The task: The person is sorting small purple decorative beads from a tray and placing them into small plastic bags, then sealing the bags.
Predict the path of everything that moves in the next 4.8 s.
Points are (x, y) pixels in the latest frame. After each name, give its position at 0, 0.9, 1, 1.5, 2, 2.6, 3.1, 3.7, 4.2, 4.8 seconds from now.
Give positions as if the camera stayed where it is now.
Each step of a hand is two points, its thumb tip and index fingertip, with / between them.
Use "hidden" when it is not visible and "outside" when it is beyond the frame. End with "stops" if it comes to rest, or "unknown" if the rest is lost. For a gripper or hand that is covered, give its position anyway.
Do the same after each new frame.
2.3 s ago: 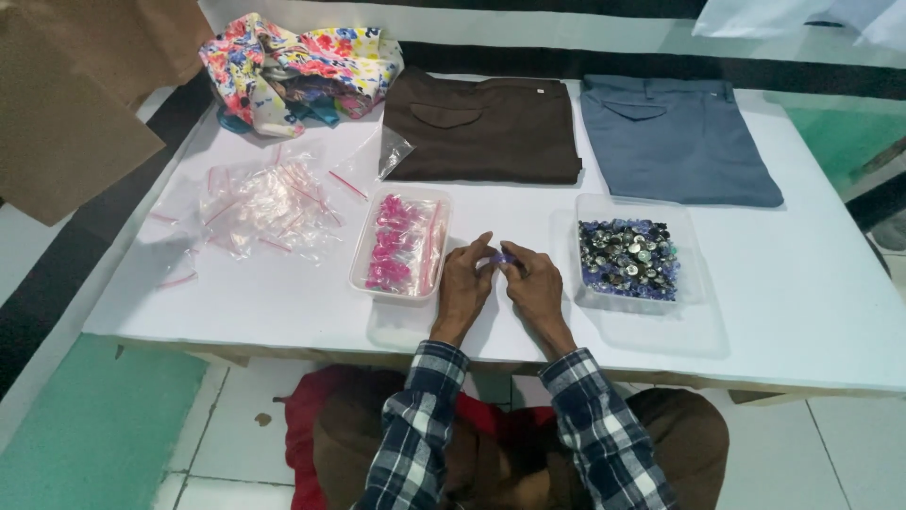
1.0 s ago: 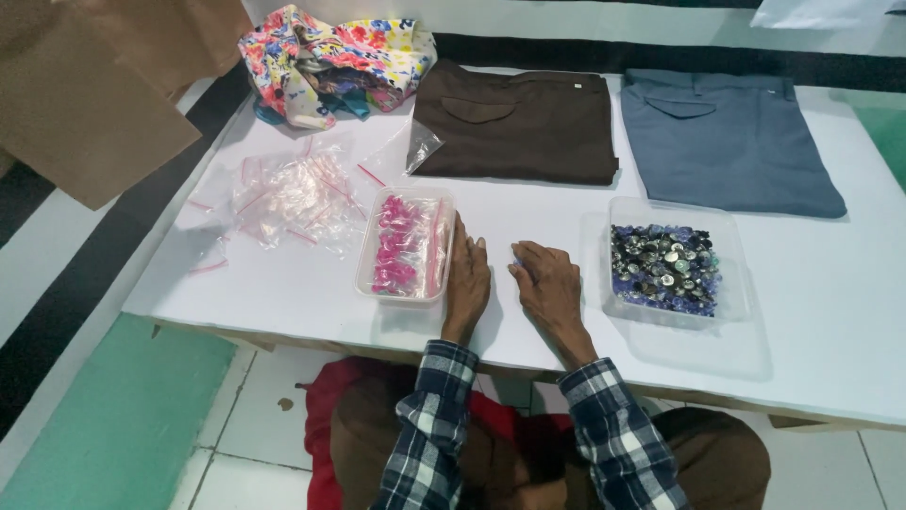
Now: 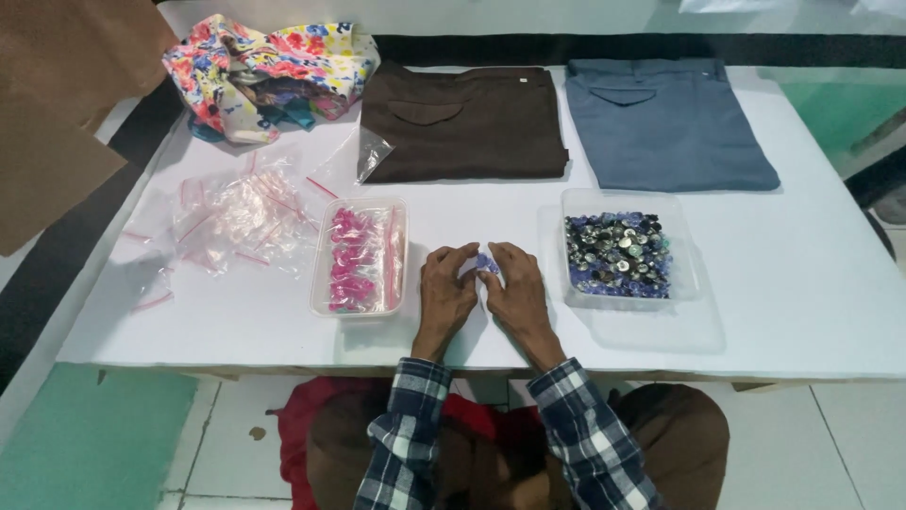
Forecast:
left hand: (471, 274)/(477, 247) (579, 220)/(587, 224) (577, 221)/(582, 227) (593, 223)/(596, 227) (590, 221)/(592, 223) (596, 218)/(604, 216) (594, 214)/(602, 212) (584, 209)/(597, 206) (610, 210)/(619, 203) (611, 237)/(624, 229)
right hand: (482, 274)/(489, 245) (612, 221)/(609, 225) (613, 230)/(614, 232) (645, 219)/(630, 218) (627, 233)/(626, 232) (642, 220)/(625, 222) (633, 222)/(625, 219) (619, 229)/(620, 222) (635, 214)/(625, 211) (655, 246)/(650, 245)

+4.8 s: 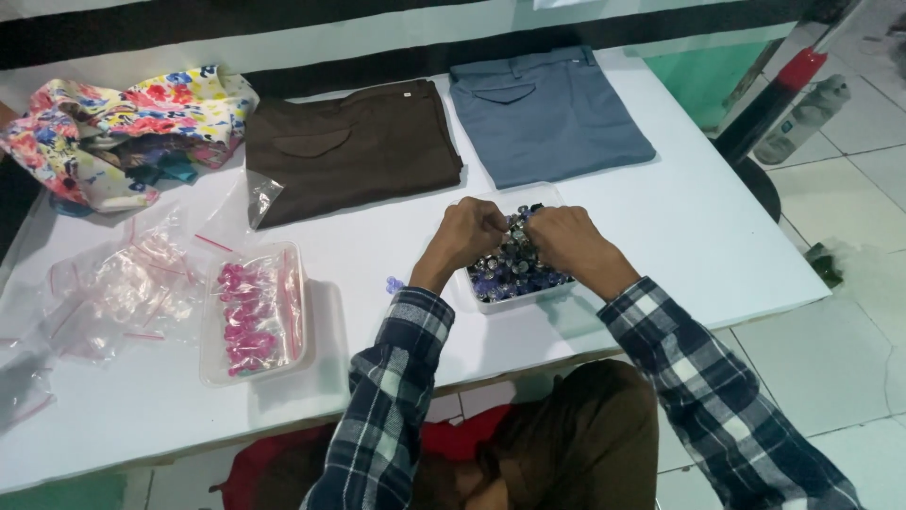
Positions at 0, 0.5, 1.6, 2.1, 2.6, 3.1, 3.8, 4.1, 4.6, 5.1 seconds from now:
left hand: (498, 238)/(509, 228) (497, 233)/(504, 221) (501, 226)/(507, 219) (494, 224)/(504, 213) (495, 233)/(507, 225) (504, 231)/(512, 211) (392, 304)/(376, 295) (379, 318)/(376, 310) (382, 319)/(374, 299) (387, 313)/(372, 291)
right hand: (545, 238)/(541, 237) (546, 243)/(540, 244) (526, 210)/(516, 213) (538, 209)/(533, 199) (530, 229)/(530, 222) (518, 216)/(507, 209) (396, 308)/(390, 296) (389, 309)/(382, 302) (399, 310)/(402, 275) (393, 302)/(391, 273)

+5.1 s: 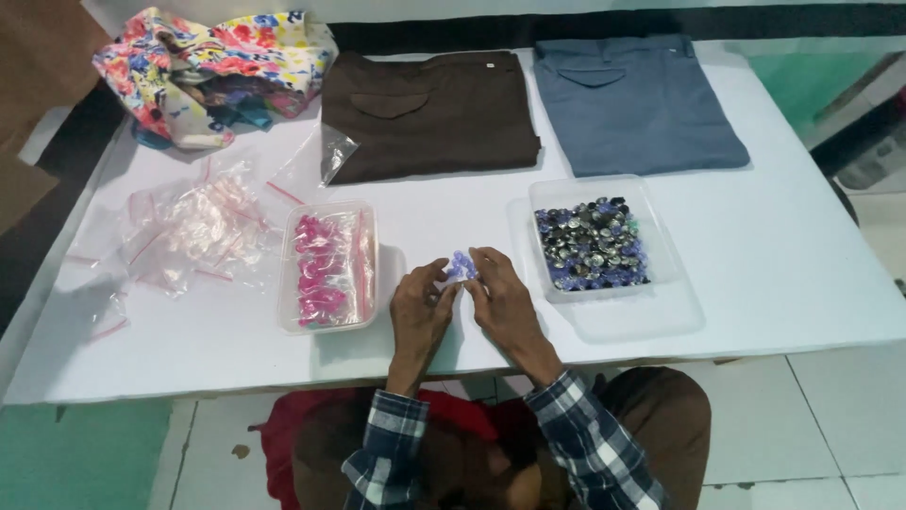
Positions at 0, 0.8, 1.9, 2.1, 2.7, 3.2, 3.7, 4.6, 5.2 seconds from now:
left hand: (458, 288)/(447, 264) (602, 252)/(599, 255) (574, 241)/(588, 229) (579, 238)/(594, 219) (586, 231)/(597, 221) (586, 230)/(597, 214) (582, 237)/(591, 224) (594, 234)/(597, 222) (595, 236)/(601, 222)
right hand: (469, 279)/(471, 248) (632, 245)/(623, 250) (614, 245)/(608, 239) (609, 228)/(596, 226) (628, 238)/(618, 238) (627, 225)/(611, 219) (627, 238)/(624, 232) (606, 226)/(595, 227) (614, 220)/(601, 231)

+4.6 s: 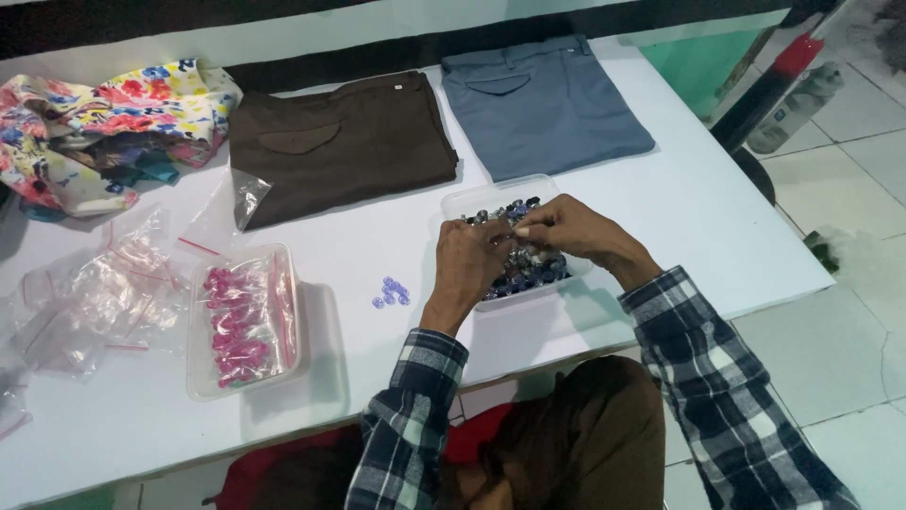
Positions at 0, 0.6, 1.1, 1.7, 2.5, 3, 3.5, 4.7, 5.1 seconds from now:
small cluster of purple beads: (392, 292) (392, 292) (392, 292) (392, 292) (392, 292) (392, 292) (389, 299) stops
left hand: (509, 242)/(510, 230) (510, 245)/(513, 230) (512, 244)/(515, 227) (504, 243)/(507, 230) (507, 233)/(513, 219) (399, 318)/(395, 310) (388, 329)/(384, 315) (391, 329)/(375, 301) (374, 334)/(374, 298)
right hand: (516, 234)/(508, 236) (522, 226)/(513, 239) (522, 236)/(508, 228) (539, 231)/(541, 230) (522, 232)/(516, 219) (415, 321)/(415, 317) (406, 323)/(393, 308) (412, 304)/(385, 290) (418, 291)/(395, 277)

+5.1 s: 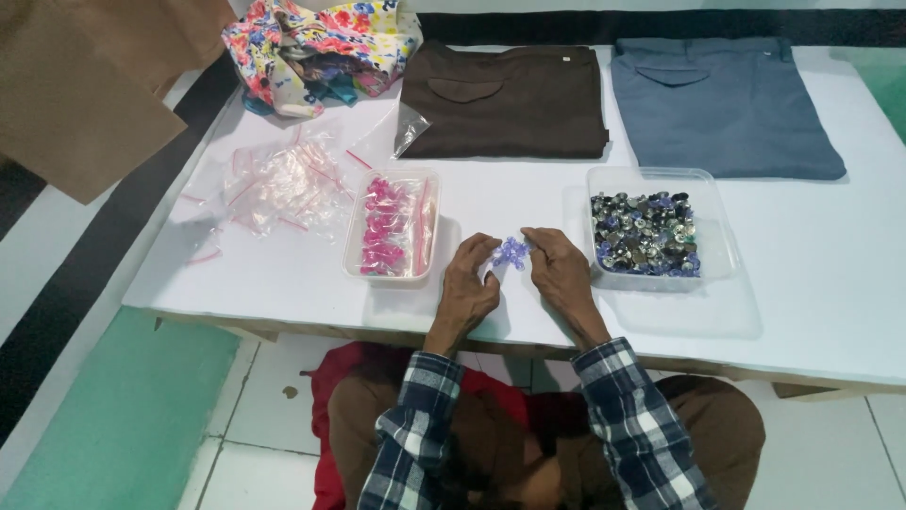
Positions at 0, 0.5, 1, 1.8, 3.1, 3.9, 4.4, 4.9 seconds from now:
small clear zip bag with red seal: (204, 242) (204, 242) (204, 242) (204, 242) (204, 242) (204, 242) (196, 244) (245, 276)
left hand: (492, 273)/(502, 240) (494, 263)/(496, 234) (496, 272)/(489, 241) (496, 271)/(492, 239) (491, 291)/(486, 256) (265, 306)/(251, 299) (204, 249)/(184, 238) (226, 278)/(227, 277)
right hand: (539, 249)/(521, 230) (526, 267)/(518, 234) (518, 273)/(521, 232) (520, 270)/(517, 236) (507, 274)/(517, 237) (291, 329)/(273, 308) (246, 279)/(232, 253) (249, 274)/(237, 266)

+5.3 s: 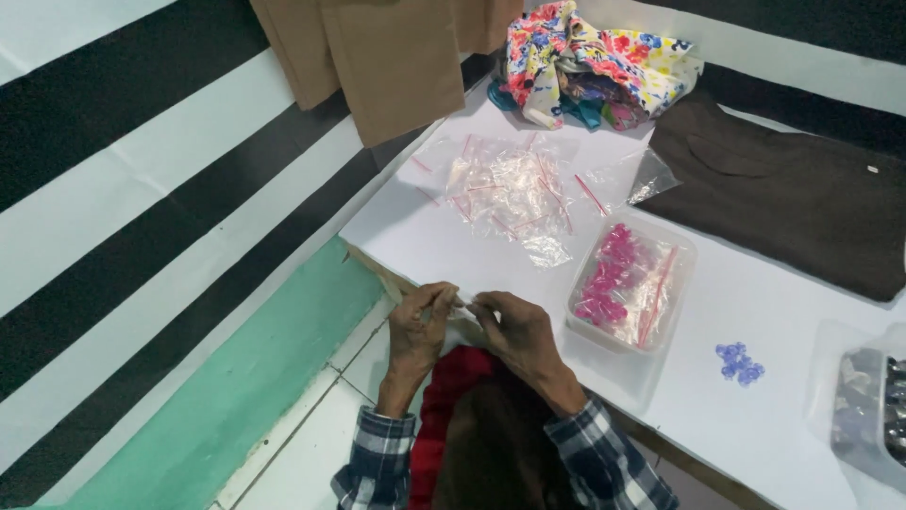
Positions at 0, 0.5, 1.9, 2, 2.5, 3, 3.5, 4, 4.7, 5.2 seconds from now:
small clear zip bag with red seal: (462, 307) (683, 408) (805, 369) (809, 373) (799, 372) (809, 360) (819, 360) (829, 371) (845, 384) (886, 421)
left hand: (452, 288)/(460, 294) (657, 393)/(663, 391) (805, 393)/(814, 384) (811, 397)/(824, 390) (804, 393)/(813, 391) (783, 389)/(794, 382) (800, 380)/(803, 371) (815, 386)/(826, 375) (862, 390)/(883, 351) (863, 442)/(905, 443)
right hand: (472, 310)/(473, 305) (721, 394)/(706, 406) (787, 413)/(820, 373) (792, 411)/(827, 368) (793, 408)/(826, 365) (809, 402)/(883, 378) (807, 400)/(810, 386) (849, 393)/(858, 366) (872, 406)/(850, 392) outside/(899, 432)

